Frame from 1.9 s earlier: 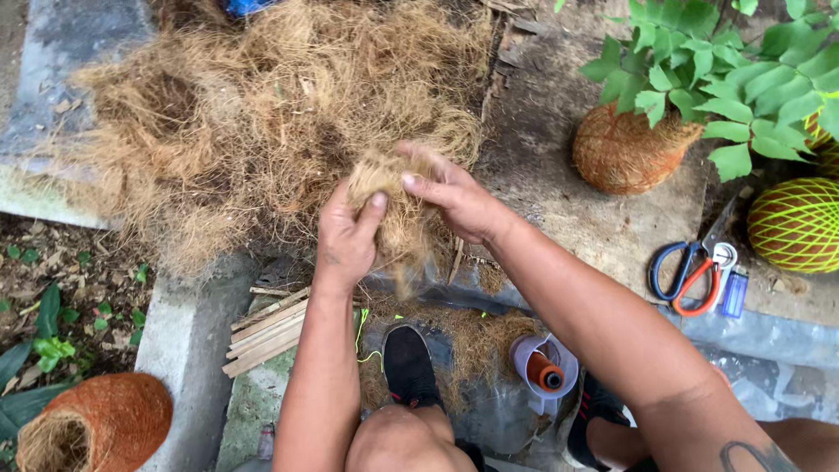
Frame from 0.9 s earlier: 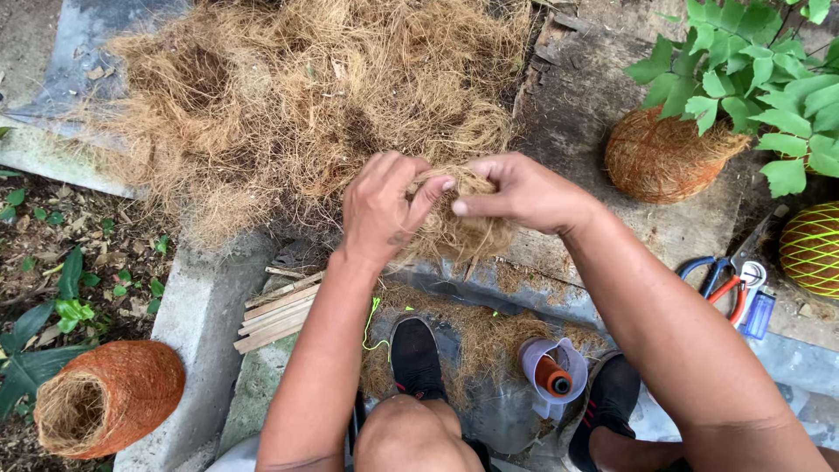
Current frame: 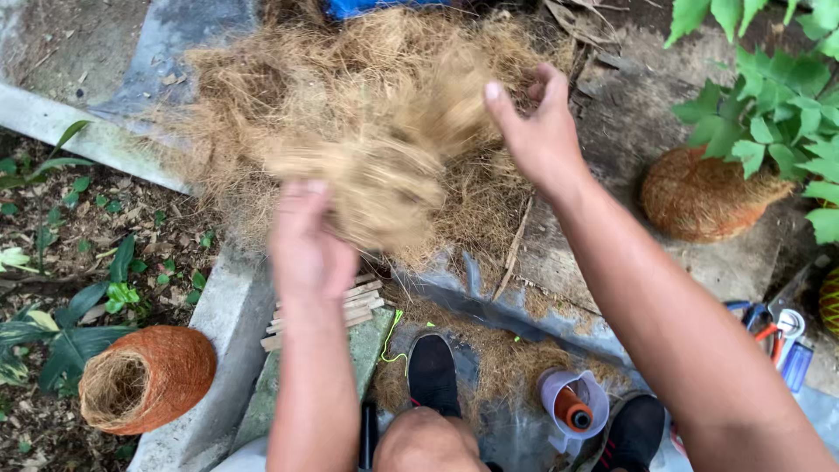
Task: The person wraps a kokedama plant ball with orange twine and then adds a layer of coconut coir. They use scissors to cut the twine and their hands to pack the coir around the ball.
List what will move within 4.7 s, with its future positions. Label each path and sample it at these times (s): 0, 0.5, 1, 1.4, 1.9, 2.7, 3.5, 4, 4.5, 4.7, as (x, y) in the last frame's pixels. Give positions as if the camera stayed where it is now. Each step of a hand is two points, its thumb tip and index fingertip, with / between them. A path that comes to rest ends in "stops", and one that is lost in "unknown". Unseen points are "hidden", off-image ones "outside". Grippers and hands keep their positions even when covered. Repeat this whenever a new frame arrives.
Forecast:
handful of coconut coir: (367, 190) (488, 215) (580, 210) (590, 310) (603, 275) (617, 303) (618, 295) (612, 286) (620, 299) (606, 302)
left hand: (324, 188)/(315, 158) (459, 191)/(455, 193) (551, 208)/(527, 183) (594, 287)/(578, 259) (605, 273)/(582, 232) (645, 289)/(618, 270) (614, 272)/(604, 239) (623, 285)/(593, 262) (632, 297)/(611, 262) (628, 298)/(578, 249)
right hand: (501, 91)/(533, 78) (512, 188)/(505, 176) (626, 184)/(614, 160) (628, 295)/(615, 270) (643, 294)/(637, 249) (646, 274)/(638, 259) (643, 312)/(627, 267) (657, 254)/(631, 256) (677, 255)/(668, 255) (647, 267)/(637, 264)

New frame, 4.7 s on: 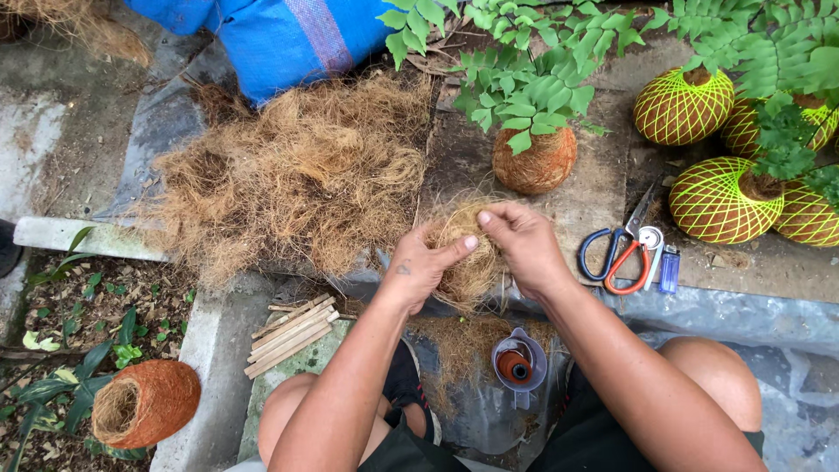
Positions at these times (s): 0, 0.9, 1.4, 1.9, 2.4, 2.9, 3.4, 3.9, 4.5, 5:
handful of coconut coir: (467, 252) (460, 224) (473, 219) (471, 230) (459, 262) (448, 252) (429, 260) (423, 264) (489, 216) (407, 225)
left hand: (472, 242)/(446, 221) (444, 217)/(430, 215) (445, 244)/(437, 211) (445, 227)/(451, 235) (444, 233)/(448, 217) (418, 213)/(417, 202) (390, 208)/(396, 203) (324, 186)/(342, 171) (387, 168)/(353, 157) (387, 201)/(388, 204)
right hand: (484, 216)/(477, 216) (472, 225)/(471, 209) (475, 223)/(472, 205) (468, 236)/(465, 218) (465, 269)/(452, 247) (469, 247)/(459, 225) (450, 280)/(441, 270) (455, 287)/(444, 278) (497, 237)/(488, 213) (510, 222)/(521, 216)

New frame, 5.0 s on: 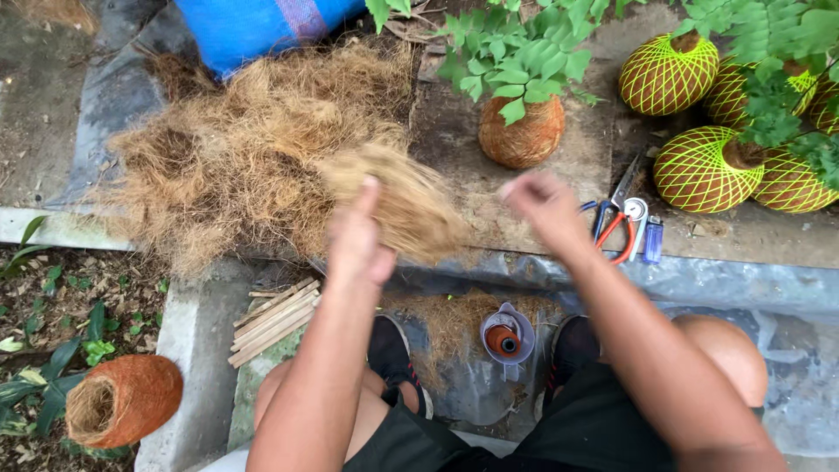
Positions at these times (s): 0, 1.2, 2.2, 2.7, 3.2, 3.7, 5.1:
handful of coconut coir: (393, 203) (322, 157) (417, 195) (415, 201) (380, 206) hidden hidden
orange twine-wrapped kokedama with fern: (522, 128) (470, 158) (463, 189) (467, 189) (408, 184) (452, 194) (419, 173)
left hand: (372, 178)/(372, 181) (343, 181)/(338, 168) (393, 166)/(341, 141) (404, 215)/(386, 151) (351, 203)/(336, 129) (406, 220)/(387, 167) (371, 164)/(350, 161)
right hand: (499, 197)/(508, 191) (539, 101)/(491, 103) (495, 147)/(464, 150) (498, 145)/(462, 152) (518, 147)/(470, 133) (522, 161)/(479, 136) (448, 283)/(493, 115)

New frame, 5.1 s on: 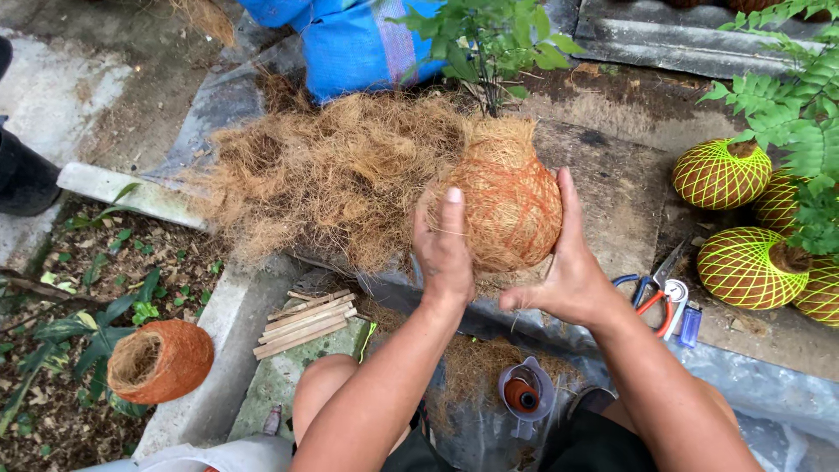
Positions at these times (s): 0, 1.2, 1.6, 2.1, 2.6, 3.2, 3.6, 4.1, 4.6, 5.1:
orange twine-wrapped kokedama with fern: (498, 207) (533, 221) (506, 221) (528, 211) (518, 228) (530, 242) (538, 229) (521, 214) (536, 230) (565, 201)
left hand: (453, 193)/(425, 189) (470, 196)/(453, 170) (443, 211)/(481, 203) (494, 232)/(475, 186) (492, 234)/(465, 193) (479, 211)/(502, 206) (472, 184)/(478, 179) (626, 264)/(612, 214) (528, 188)/(542, 162) (493, 224)/(477, 170)
right hand: (504, 309)/(567, 174) (602, 197)/(540, 189) (581, 179)/(550, 182) (561, 209)/(583, 165) (572, 203)/(564, 173) (592, 196)/(550, 183) (602, 199)/(543, 191) (599, 218)/(558, 188) (572, 207)/(526, 202) (660, 189)/(591, 161)

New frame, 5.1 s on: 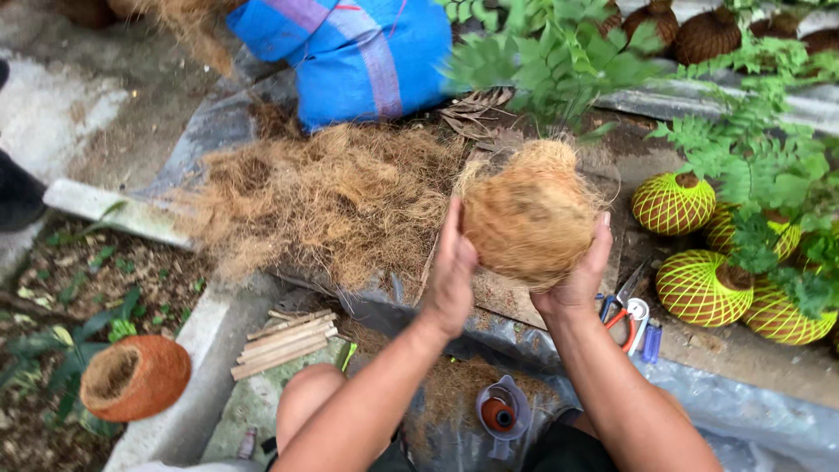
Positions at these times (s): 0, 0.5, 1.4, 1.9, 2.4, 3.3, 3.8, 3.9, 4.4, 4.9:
orange twine-wrapped kokedama with fern: (528, 220) (474, 230) (530, 234) (500, 239) (501, 247) (499, 246) (512, 269) (513, 273) (511, 299) (485, 280)
left hand: (462, 238)/(450, 192) (400, 227)/(444, 206) (526, 287)/(509, 222) (425, 208)/(433, 186) (430, 220)/(466, 208) (437, 230)/(482, 222) (448, 252)/(491, 235) (447, 249)/(488, 235) (472, 248)/(514, 259) (445, 227)/(494, 229)
right hand: (610, 210)/(552, 186) (591, 275)/(604, 202) (603, 240)/(535, 205) (578, 222)/(519, 203) (588, 223)/(531, 203) (552, 260)/(572, 209) (568, 283)/(562, 220) (562, 291)/(559, 220) (524, 316)/(516, 273) (580, 271)/(563, 235)

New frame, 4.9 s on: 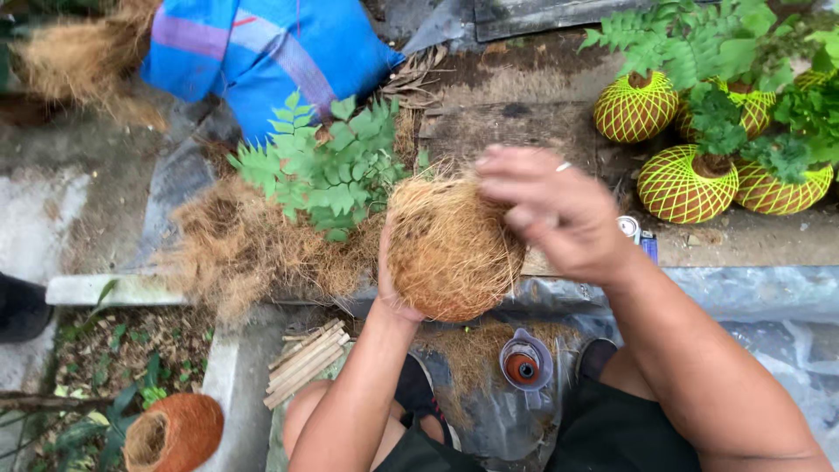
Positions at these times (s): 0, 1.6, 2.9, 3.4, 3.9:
right hand: (513, 217)/(487, 186) (615, 207)/(606, 218) (542, 307)/(542, 310) (514, 315)/(519, 318) (524, 303)/(522, 310)

